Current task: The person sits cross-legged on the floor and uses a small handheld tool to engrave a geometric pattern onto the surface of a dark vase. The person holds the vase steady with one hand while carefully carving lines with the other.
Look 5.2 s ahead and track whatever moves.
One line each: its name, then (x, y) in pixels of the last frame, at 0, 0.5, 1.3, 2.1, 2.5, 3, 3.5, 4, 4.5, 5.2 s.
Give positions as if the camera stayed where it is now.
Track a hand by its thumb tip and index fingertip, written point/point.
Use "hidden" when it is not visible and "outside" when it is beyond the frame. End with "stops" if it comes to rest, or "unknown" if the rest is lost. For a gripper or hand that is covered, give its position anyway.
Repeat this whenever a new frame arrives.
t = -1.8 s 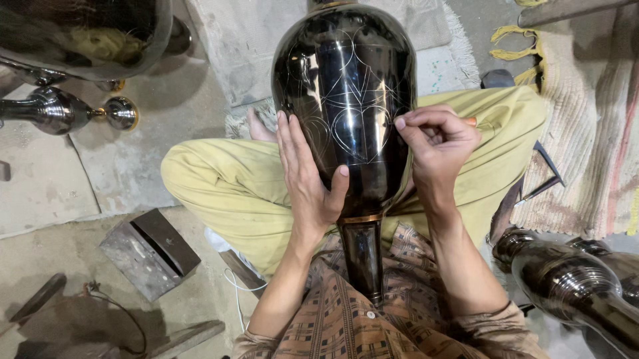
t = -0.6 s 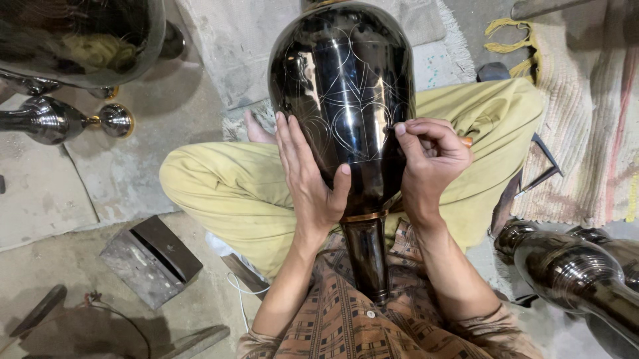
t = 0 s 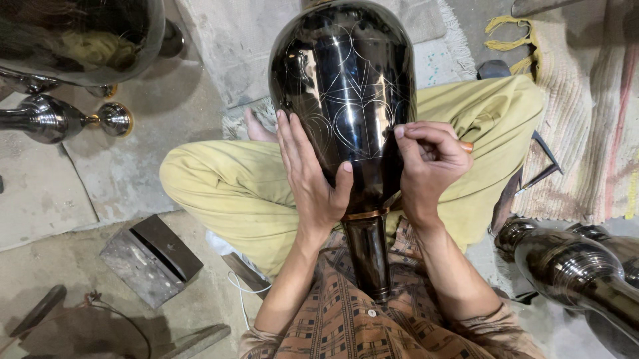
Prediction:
orange-handled engraving tool: (436, 139) (434, 148) (434, 150) (433, 152) (431, 156) (432, 157) (430, 159) (426, 162) (421, 165) (421, 165)
right hand: (399, 129)/(406, 134) (397, 137)/(404, 141) (396, 138)/(403, 142) (396, 138)/(403, 142) (394, 141)/(401, 147) (396, 142)/(403, 147) (395, 146)/(401, 152) (391, 147)/(395, 156) (384, 152)/(389, 159) (383, 155)/(389, 161)

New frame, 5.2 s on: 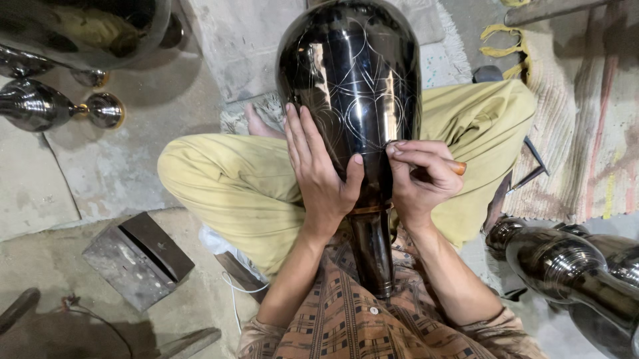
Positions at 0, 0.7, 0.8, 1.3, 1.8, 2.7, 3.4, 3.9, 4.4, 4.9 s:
orange-handled engraving tool: (428, 159) (465, 186) (471, 171) (431, 105) (428, 109) (419, 107) (417, 104) stops
right hand: (390, 148)/(397, 154) (435, 185)/(441, 177) (443, 170)/(449, 162) (391, 103)/(400, 87) (394, 100)/(399, 93) (384, 104)/(388, 99) (384, 106)/(386, 102) stops

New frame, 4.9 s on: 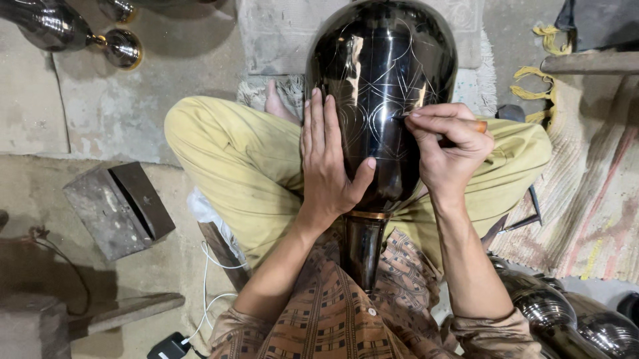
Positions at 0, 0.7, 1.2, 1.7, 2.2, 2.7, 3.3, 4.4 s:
orange-handled engraving tool: (444, 122) (443, 123) (442, 123) (443, 125) (442, 126) (445, 127) (444, 132) (457, 81)
right hand: (411, 119)/(415, 117) (413, 124)/(413, 122) (410, 125)/(412, 125) (407, 129)/(411, 126) (409, 130)/(412, 130) (411, 131)/(414, 131) (410, 143)/(415, 144) (416, 99)/(422, 82)

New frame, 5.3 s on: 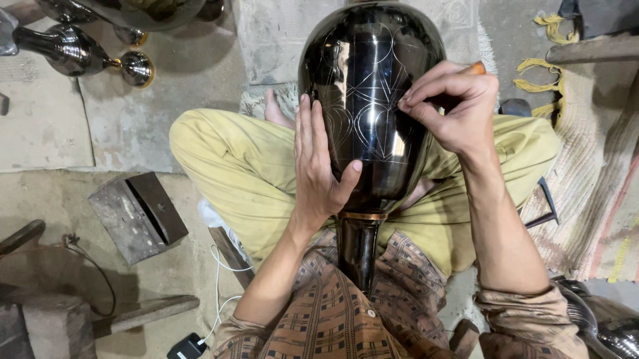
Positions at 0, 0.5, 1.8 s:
orange-handled engraving tool: (443, 85) (447, 96) (449, 116)
right hand: (406, 100)/(409, 99) (411, 106)/(414, 105) (410, 115)/(419, 117)

